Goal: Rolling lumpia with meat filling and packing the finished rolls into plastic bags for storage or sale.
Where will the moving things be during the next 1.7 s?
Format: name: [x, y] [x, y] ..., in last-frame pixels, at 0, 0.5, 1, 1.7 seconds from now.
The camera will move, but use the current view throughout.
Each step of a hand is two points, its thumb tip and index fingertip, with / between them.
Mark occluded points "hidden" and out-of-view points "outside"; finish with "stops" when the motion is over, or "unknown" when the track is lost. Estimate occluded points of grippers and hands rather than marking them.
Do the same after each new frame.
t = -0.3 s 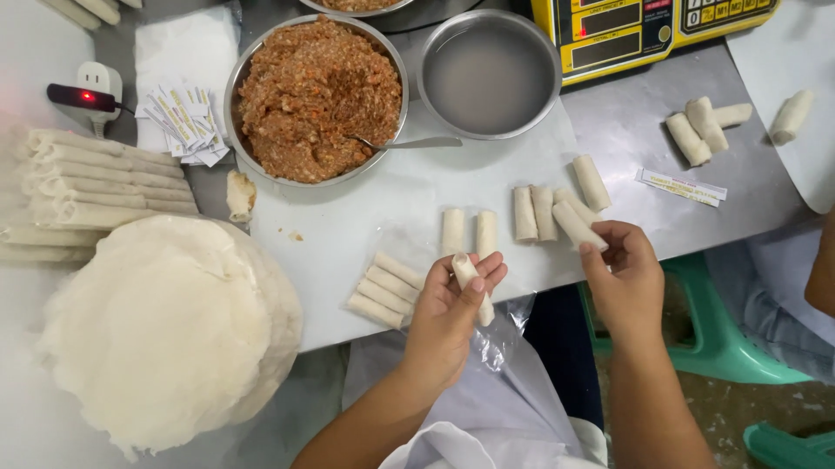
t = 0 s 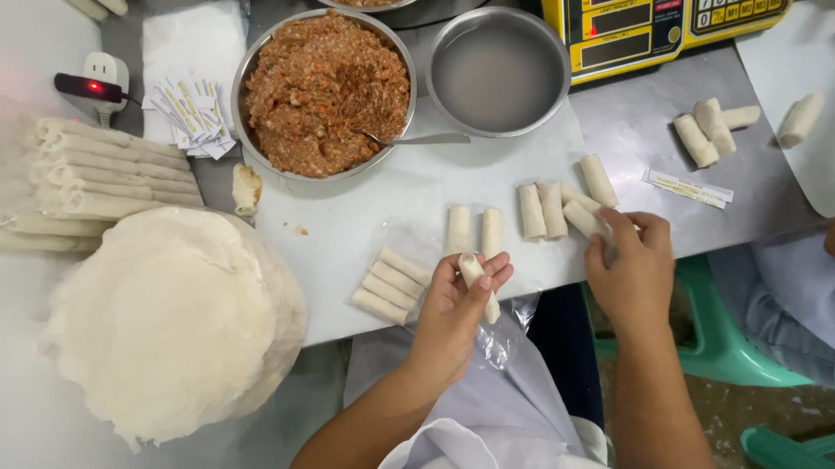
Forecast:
short lumpia roll: [587, 224] [583, 225] [600, 228] [507, 287]
left hand: [486, 278]/[483, 266] [484, 277]/[481, 263] [483, 277]/[481, 265] [490, 294]/[492, 268]
right hand: [599, 242]/[601, 213] [592, 245]/[590, 220] [604, 230]/[602, 222] [517, 289]/[511, 265]

